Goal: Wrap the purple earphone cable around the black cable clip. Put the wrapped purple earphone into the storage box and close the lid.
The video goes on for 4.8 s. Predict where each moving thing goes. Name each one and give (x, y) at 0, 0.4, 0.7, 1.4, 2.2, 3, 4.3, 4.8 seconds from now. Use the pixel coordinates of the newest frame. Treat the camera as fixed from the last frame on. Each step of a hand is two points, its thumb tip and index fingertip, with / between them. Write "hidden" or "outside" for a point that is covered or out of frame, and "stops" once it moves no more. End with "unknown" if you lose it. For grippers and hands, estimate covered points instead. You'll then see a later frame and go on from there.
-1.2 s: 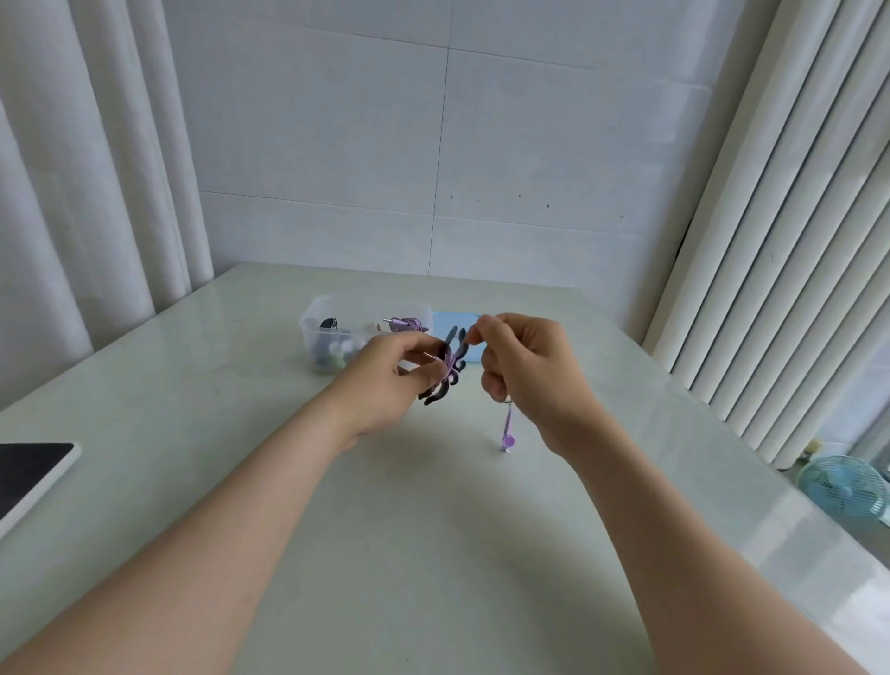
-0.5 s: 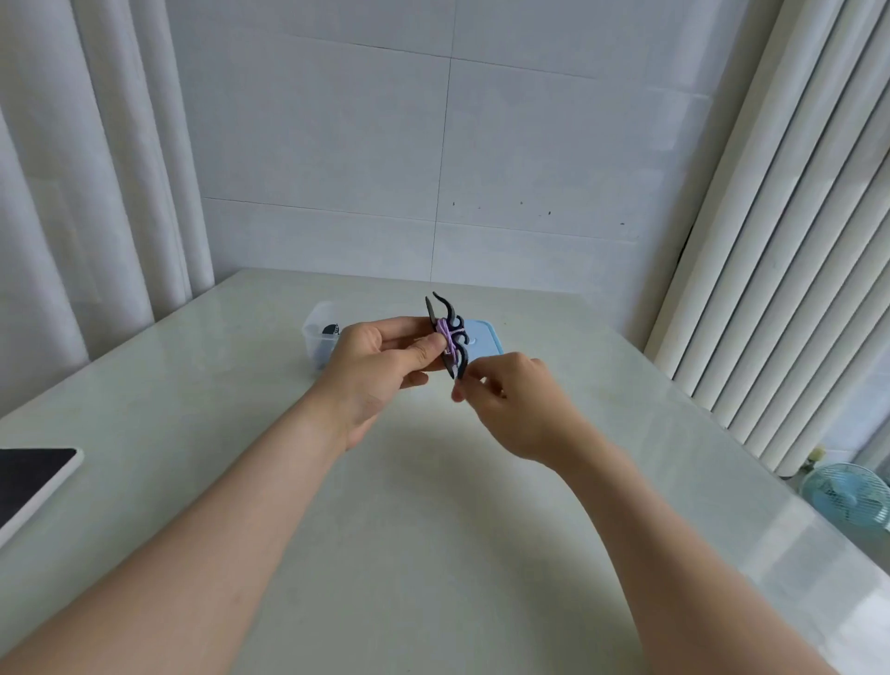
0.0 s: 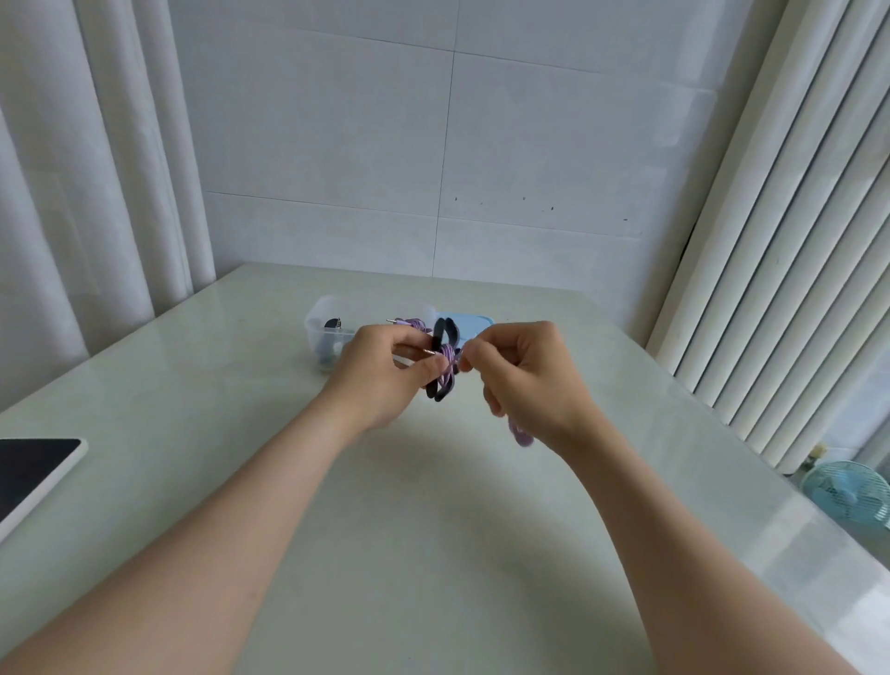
black cable clip with purple earphone: (444, 359) (477, 383) (476, 357) (433, 342) (459, 376) (453, 371) (456, 342) (431, 312)
clear plastic storage box: (359, 327) (359, 327) (359, 327) (359, 327) (359, 327) (359, 327) (376, 334) (380, 372)
left hand: (443, 358)/(443, 349) (468, 382)/(486, 372) (463, 356)/(475, 345) (430, 342)/(422, 333) (457, 368)/(461, 360) (442, 364)/(460, 368) (341, 345)/(351, 338) (343, 334)/(347, 364)
right hand: (481, 354)/(474, 379) (514, 328)/(513, 357) (501, 352)/(489, 378) (458, 376)/(445, 391) (478, 345)/(469, 350) (472, 339)/(461, 350) (482, 339)/(469, 342) (458, 329)/(447, 317)

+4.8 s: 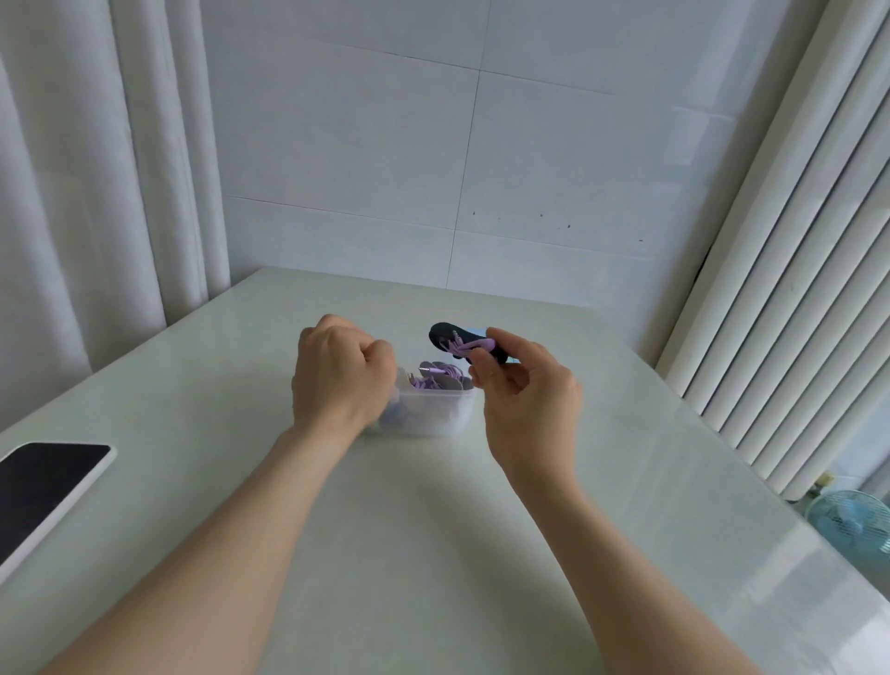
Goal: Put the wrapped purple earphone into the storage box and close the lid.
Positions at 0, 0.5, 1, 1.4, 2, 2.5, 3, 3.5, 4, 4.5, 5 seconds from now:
black cable clip with purple earphone: (466, 344) (386, 363) (391, 379) (403, 372) (403, 372) (403, 372) (403, 372) (410, 381) (401, 380) (401, 380) hidden
clear plastic storage box: (410, 398) (389, 392) (400, 391) (412, 393) stops
blue lid with yellow valve: (477, 333) (477, 333) (477, 333) (477, 333) (492, 340) (446, 321) (417, 333) (435, 312) (429, 323) (409, 351) (410, 361)
left hand: (367, 351)/(370, 381) (346, 346)/(384, 335) (367, 343)/(393, 355) (393, 320)/(385, 367) (376, 338)/(380, 354) (345, 309)/(362, 299) (336, 312)/(344, 354) (382, 355)/(395, 352) (367, 351)/(416, 349) (345, 346)/(366, 354) (369, 349)/(367, 341)
right hand: (481, 353)/(473, 342) (396, 378)/(395, 401) (406, 406)/(382, 383) (510, 389)/(498, 363) (509, 356)/(505, 356) (533, 313)/(516, 326) (445, 323)/(472, 313) (475, 313)/(469, 327) (465, 321)/(462, 333) (440, 364)/(447, 347) (468, 366)/(459, 353)

